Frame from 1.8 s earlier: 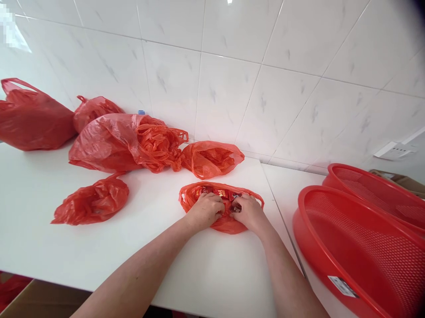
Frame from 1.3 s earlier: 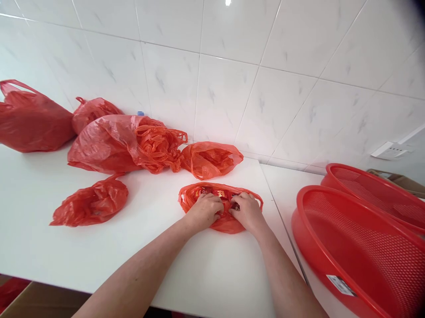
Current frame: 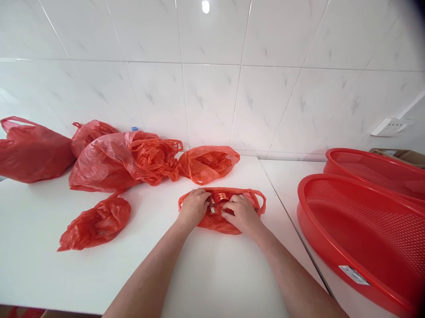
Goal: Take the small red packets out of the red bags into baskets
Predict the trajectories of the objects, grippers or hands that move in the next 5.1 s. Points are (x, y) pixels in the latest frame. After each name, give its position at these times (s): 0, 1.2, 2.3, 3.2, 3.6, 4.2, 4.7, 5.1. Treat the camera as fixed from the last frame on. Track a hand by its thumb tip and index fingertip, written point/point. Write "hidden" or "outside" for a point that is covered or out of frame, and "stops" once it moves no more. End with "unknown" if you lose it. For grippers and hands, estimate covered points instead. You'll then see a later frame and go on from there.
right hand: (224, 213)/(223, 210) (230, 204)/(226, 203) (242, 199)/(237, 199) (235, 206)/(231, 200) (233, 209)/(234, 209) (231, 205)/(232, 212) (220, 225)/(229, 235) (224, 210)/(228, 218)

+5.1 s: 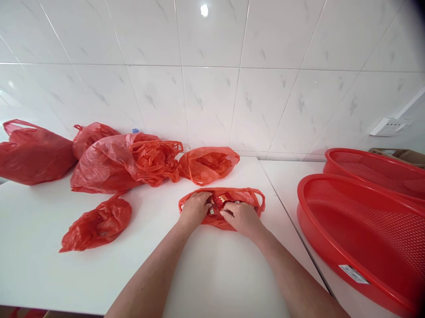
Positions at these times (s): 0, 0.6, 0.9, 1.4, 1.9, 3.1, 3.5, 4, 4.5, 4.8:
left hand: (208, 205)/(213, 195) (197, 196)/(204, 194) (200, 202)/(203, 199) (210, 200)/(213, 199) (222, 218)/(224, 214) (217, 218)/(219, 216) (215, 209)/(217, 208) (203, 200)/(208, 202) (203, 201)/(205, 202) (198, 200)/(204, 198)
right hand: (224, 211)/(228, 218) (239, 193)/(238, 202) (233, 203)/(230, 206) (248, 203)/(241, 198) (247, 206)/(244, 201) (231, 203)/(232, 201) (236, 207)/(233, 206) (227, 206)/(223, 204) (224, 209)/(221, 211) (224, 210)/(220, 211)

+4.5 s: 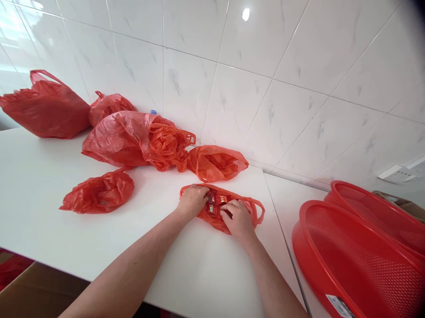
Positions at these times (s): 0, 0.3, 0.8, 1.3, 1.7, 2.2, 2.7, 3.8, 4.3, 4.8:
left hand: (205, 197)/(206, 198) (200, 195)/(206, 194) (198, 196)/(206, 195) (205, 196)/(209, 193) (206, 200)/(213, 198) (208, 200)/(212, 199) (214, 205)/(214, 200) (206, 201)/(216, 193) (210, 190)/(214, 191) (209, 190)/(209, 196)
right hand: (224, 210)/(220, 211) (224, 211)/(219, 211) (224, 212)/(219, 212) (223, 211)/(219, 211) (223, 211)/(219, 212) (224, 211)/(219, 210) (225, 210)/(222, 210) (229, 206)/(224, 203) (226, 210)/(222, 201) (226, 207)/(224, 198)

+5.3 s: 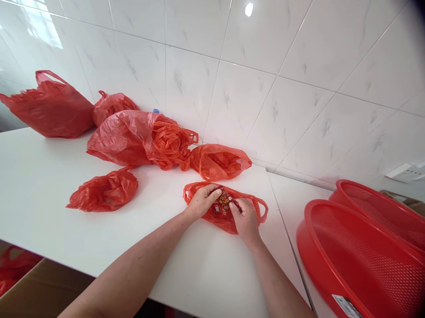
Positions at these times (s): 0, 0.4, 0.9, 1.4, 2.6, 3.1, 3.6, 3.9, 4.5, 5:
left hand: (221, 192)/(223, 195) (223, 195)/(221, 197) (220, 192)/(219, 195) (213, 189)/(214, 190) (207, 200)/(214, 203) (207, 200)/(215, 203) (207, 200)/(215, 203) (210, 201)/(218, 201) (220, 199)/(219, 204) (221, 198)/(222, 197)
right hand: (232, 203)/(234, 211) (231, 205)/(236, 215) (233, 203)/(235, 213) (248, 201)/(243, 201) (246, 206)/(241, 201) (236, 204)/(233, 202) (231, 204)/(226, 196) (233, 202)/(228, 198) (233, 201)/(229, 197) (235, 202)/(235, 206)

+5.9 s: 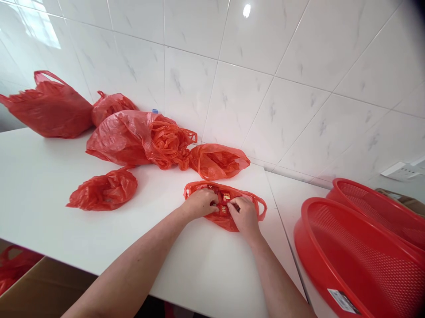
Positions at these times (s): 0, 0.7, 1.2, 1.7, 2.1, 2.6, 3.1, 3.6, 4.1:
left hand: (216, 208)/(214, 210) (214, 195)/(214, 200) (217, 197)/(218, 200) (213, 192)/(210, 195) (203, 194)/(202, 194) (198, 188)/(202, 189) (211, 191)/(214, 193) (206, 189)/(209, 190) (203, 189)/(205, 192)
right hand: (231, 203)/(229, 207) (223, 214)/(223, 209) (238, 199)/(237, 205) (235, 200)/(234, 203) (222, 210)/(224, 211) (232, 203)/(231, 205) (234, 207)/(235, 207) stops

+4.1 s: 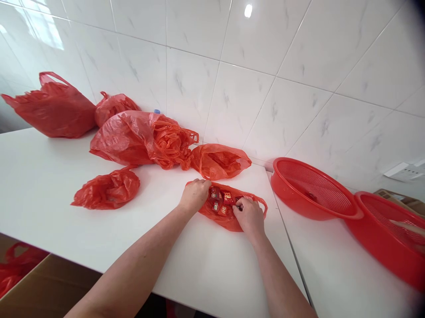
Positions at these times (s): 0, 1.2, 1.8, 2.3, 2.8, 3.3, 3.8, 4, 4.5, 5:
red plastic bag with small packets: (224, 213) (224, 210) (229, 205) (236, 203) (230, 208) (232, 204) (229, 216) (236, 212) (231, 224) (227, 229)
left hand: (204, 189)/(207, 192) (207, 185)/(208, 185) (200, 183)/(198, 174) (189, 167)/(195, 165) (210, 190)/(210, 175) (202, 173)/(206, 176) (212, 191)/(216, 188) (206, 176)/(208, 172) (221, 186)/(219, 183) (231, 199)/(226, 190)
right hand: (237, 206)/(238, 209) (241, 199)/(239, 197) (264, 199)/(267, 207) (278, 194)/(272, 190) (258, 199)/(254, 197) (273, 195)/(270, 195) (266, 200)/(257, 197) (275, 197)/(276, 198) (243, 200)/(235, 188) (227, 202)/(227, 197)

